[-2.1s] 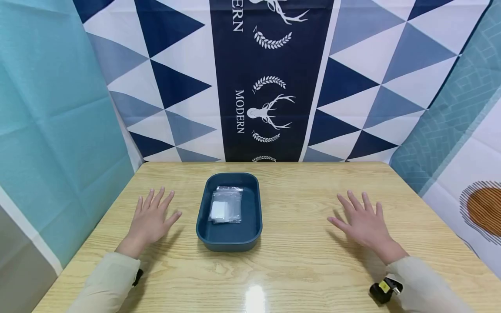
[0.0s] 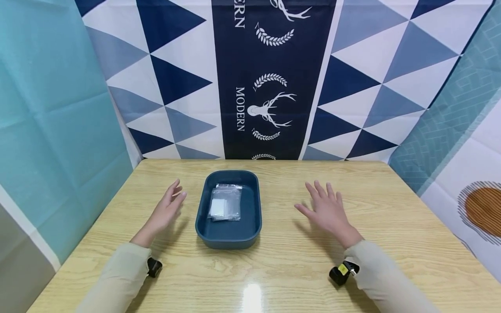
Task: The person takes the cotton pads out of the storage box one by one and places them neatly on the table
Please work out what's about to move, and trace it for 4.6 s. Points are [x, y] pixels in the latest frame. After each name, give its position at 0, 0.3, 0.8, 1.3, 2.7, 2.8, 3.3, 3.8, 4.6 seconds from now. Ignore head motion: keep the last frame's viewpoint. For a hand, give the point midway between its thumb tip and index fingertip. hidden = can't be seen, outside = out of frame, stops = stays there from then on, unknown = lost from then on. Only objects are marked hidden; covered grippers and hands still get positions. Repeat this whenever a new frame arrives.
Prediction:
left hand: [189, 185] [193, 185] [204, 189] [209, 196] stops

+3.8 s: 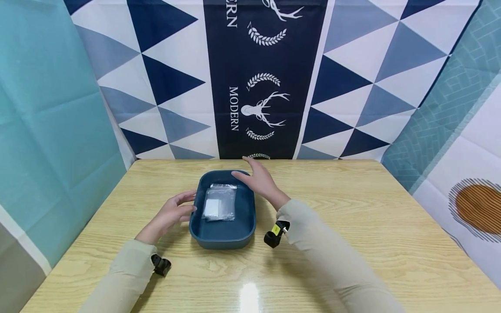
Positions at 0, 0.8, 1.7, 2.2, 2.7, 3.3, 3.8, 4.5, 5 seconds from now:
clear bag of white cotton pads: [218, 203] [218, 203] [218, 203] [217, 204] [217, 202] [218, 195] [222, 189] [228, 180] [237, 176]
right hand: [246, 164] [233, 163] [219, 196] [220, 206] [221, 205] [223, 197] [228, 190] [234, 181] [243, 177]

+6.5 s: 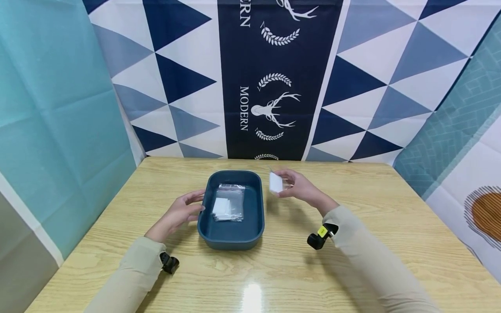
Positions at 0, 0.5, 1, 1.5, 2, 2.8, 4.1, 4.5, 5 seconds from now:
clear bag of white cotton pads: [278, 182] [283, 189] [281, 199] stops
right hand: [283, 184] [289, 191] [291, 195] [290, 196] [288, 190] [278, 179] [254, 171] [249, 171] [242, 172]

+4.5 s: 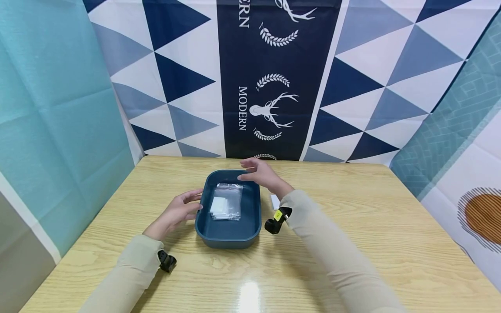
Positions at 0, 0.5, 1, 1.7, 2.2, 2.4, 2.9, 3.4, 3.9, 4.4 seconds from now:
clear bag of white cotton pads: [225, 203] [225, 203] [225, 203] [225, 203] [225, 203] [225, 203] [223, 203] [223, 201] [223, 199] [220, 192]
right hand: [248, 170] [240, 171] [231, 177] [225, 184] [224, 190] [223, 195] [224, 203] [226, 204] [227, 202] [224, 195]

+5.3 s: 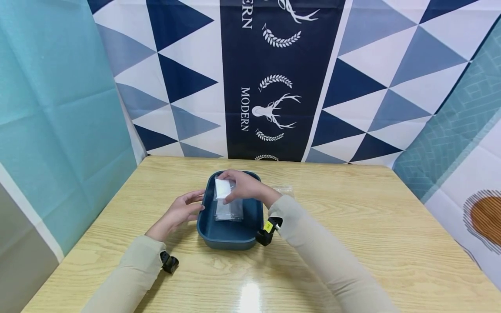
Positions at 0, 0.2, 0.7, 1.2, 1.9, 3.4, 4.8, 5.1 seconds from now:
clear bag of white cotton pads: [225, 188] [230, 188] [243, 193] [254, 203] [283, 219] [309, 196] [300, 197] [301, 196]
right hand: [228, 191] [233, 192] [247, 196] [258, 205] [286, 220] [319, 200] [317, 197] [315, 196]

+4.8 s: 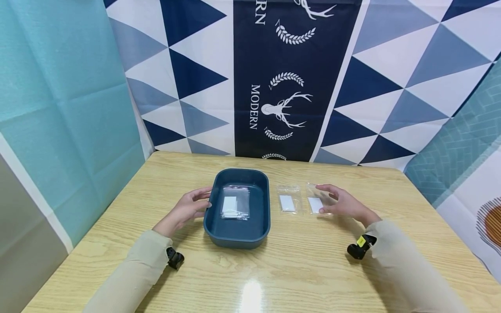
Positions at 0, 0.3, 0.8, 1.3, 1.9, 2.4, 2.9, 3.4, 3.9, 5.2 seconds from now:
right hand: [326, 198] [323, 197] [315, 195] [306, 190] [296, 184] [287, 179] [276, 172] [262, 169] [250, 167] [234, 184]

